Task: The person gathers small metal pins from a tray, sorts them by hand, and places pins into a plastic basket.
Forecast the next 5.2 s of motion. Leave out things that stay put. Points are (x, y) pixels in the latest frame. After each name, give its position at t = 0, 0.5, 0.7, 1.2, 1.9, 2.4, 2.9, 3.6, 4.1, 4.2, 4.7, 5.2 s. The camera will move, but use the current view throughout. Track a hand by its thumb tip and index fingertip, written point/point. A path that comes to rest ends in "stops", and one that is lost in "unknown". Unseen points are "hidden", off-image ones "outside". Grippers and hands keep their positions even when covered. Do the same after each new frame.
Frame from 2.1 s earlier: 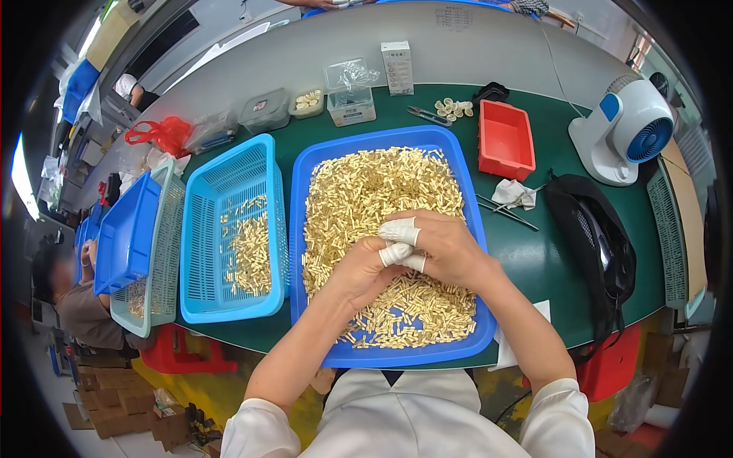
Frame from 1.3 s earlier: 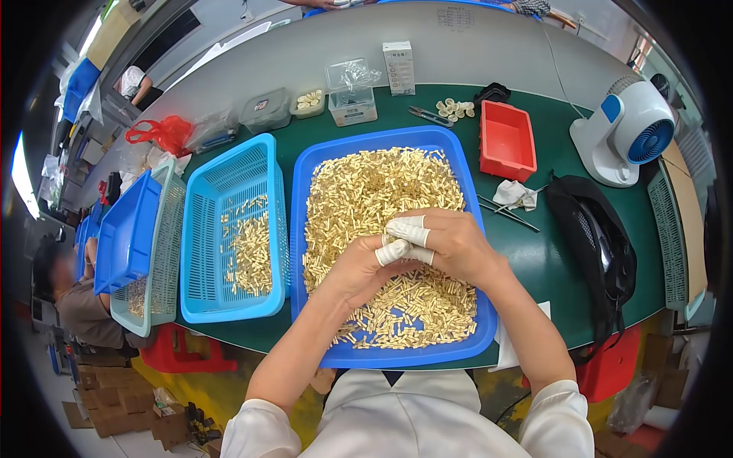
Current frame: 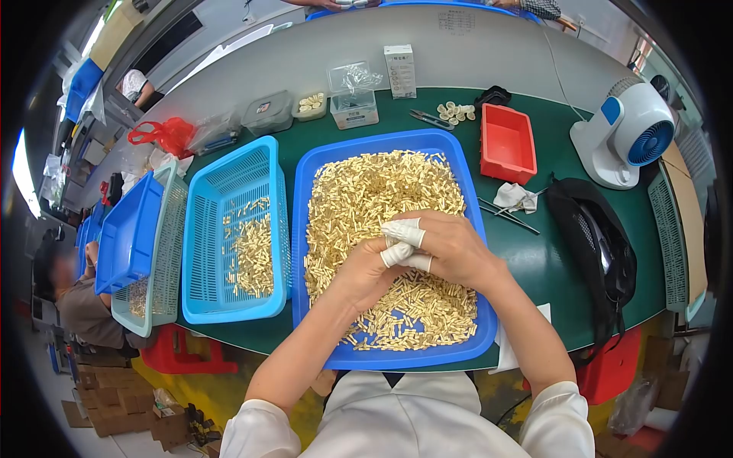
bunch of small gold metal pins: (410, 248) (411, 253) (410, 250) (416, 255) (415, 252) (416, 254) (400, 241) (412, 254) (414, 268) (414, 268) (416, 255) (388, 255)
left hand: (404, 246)/(413, 239) (404, 248)/(417, 241) (405, 248)/(416, 242) (408, 252)/(420, 245) (409, 250)/(422, 249) (407, 249)/(421, 244) (406, 247)/(417, 243) (411, 260)/(420, 248) (418, 280)/(427, 264) (418, 278)/(428, 263) (418, 261)/(430, 253) (358, 259)/(383, 244)
right hand: (408, 257)/(393, 229) (405, 260)/(388, 233) (408, 256)/(390, 230) (408, 261)/(391, 241) (410, 261)/(391, 236) (410, 262)/(395, 238) (411, 255)/(398, 230) (409, 266)/(390, 234) (409, 287)/(388, 238) (408, 286)/(390, 238) (406, 284)/(398, 233) (420, 237)/(411, 190)

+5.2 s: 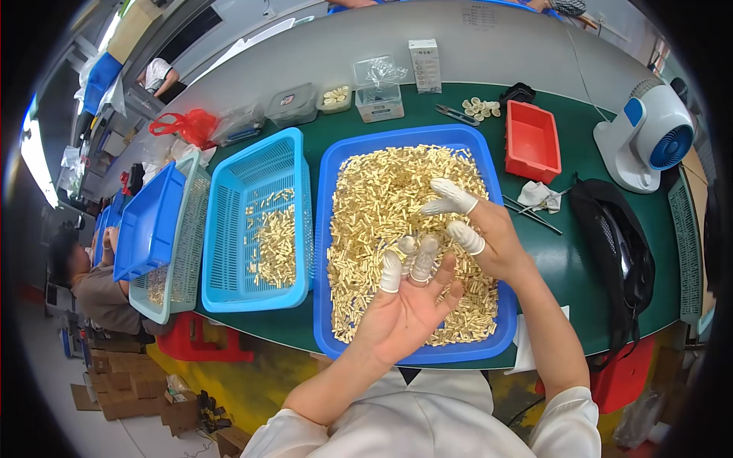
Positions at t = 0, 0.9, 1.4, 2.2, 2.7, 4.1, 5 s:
bunch of small gold metal pins: hidden hidden (425, 209) (428, 210) (439, 231) (436, 222) (432, 217)
left hand: (383, 253)/(409, 238) (409, 238)/(403, 218) (413, 224)/(408, 212) (412, 210)/(414, 205) (429, 224)/(443, 230) (432, 231)/(438, 225) (427, 226)/(434, 213)
right hand: (446, 232)/(438, 185) (454, 218)/(447, 201) (452, 222)/(444, 205) (453, 222)/(442, 200) (449, 232)/(429, 209) (449, 221)/(444, 214) (442, 220)/(441, 209)

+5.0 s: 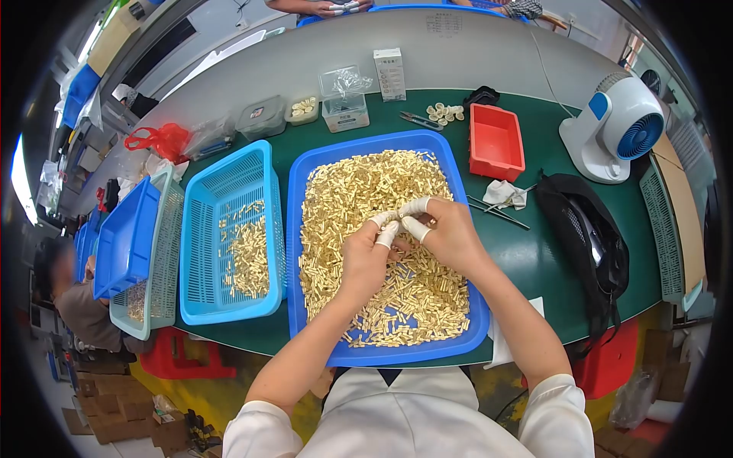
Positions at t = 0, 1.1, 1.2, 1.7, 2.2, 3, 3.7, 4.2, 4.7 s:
bunch of small gold metal pins: (397, 220) (399, 223) (397, 224) (408, 235) (408, 245) (399, 229) (399, 230) (407, 242) (408, 248)
left hand: (393, 229)/(400, 216) (395, 227)/(404, 225) (389, 224)/(399, 220) (397, 232)/(411, 231) (404, 237)/(417, 232) (394, 231)/(407, 229) unknown
right hand: (407, 222)/(406, 212) (406, 225)/(402, 212) (403, 228)/(399, 212) (403, 242)/(392, 220) (401, 249)/(383, 232) (402, 242)/(392, 217) (403, 242)/(393, 220) (400, 247)/(385, 224) (400, 252)/(381, 232)

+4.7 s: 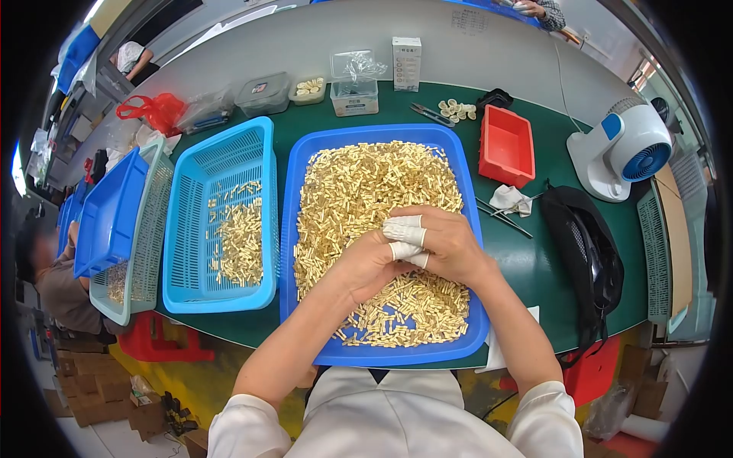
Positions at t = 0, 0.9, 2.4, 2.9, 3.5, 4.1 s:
bunch of small gold metal pins: (417, 247) (407, 229) (424, 244) (401, 220) (348, 233) hidden
left hand: (413, 243)/(421, 233) (410, 239)/(417, 234) (417, 257)/(429, 240) (407, 235)/(422, 222) (318, 240)/(332, 219) (239, 249)/(224, 217)
right hand: (407, 250)/(391, 229) (407, 244)/(399, 217) (412, 263)/(403, 225) (425, 235)/(421, 191) (425, 224)/(419, 192) (429, 216)/(422, 192)

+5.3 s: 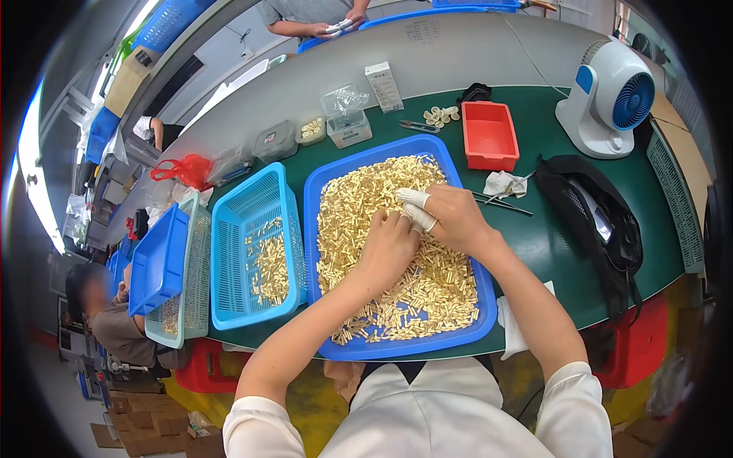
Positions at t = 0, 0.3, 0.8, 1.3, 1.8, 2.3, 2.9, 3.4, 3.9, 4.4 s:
bunch of small gold metal pins: hidden (405, 211) (407, 237) (412, 242) (413, 242) (412, 243) (411, 243) (404, 237) stops
left hand: (409, 242)/(410, 233) (403, 229)/(407, 218) (400, 236)/(412, 239) (403, 237)/(419, 240) (405, 239)/(420, 240) (404, 236)/(420, 240) (403, 235)/(417, 239) (393, 231)/(404, 228) stops
right hand: (412, 210)/(405, 195) (413, 211)/(403, 194) (417, 237)/(397, 225) (419, 236)/(406, 230) (419, 236)/(407, 230) (418, 240)/(410, 233) (414, 238)/(407, 228) (405, 245)/(406, 229) (411, 239)/(409, 228) (408, 237)/(402, 227)

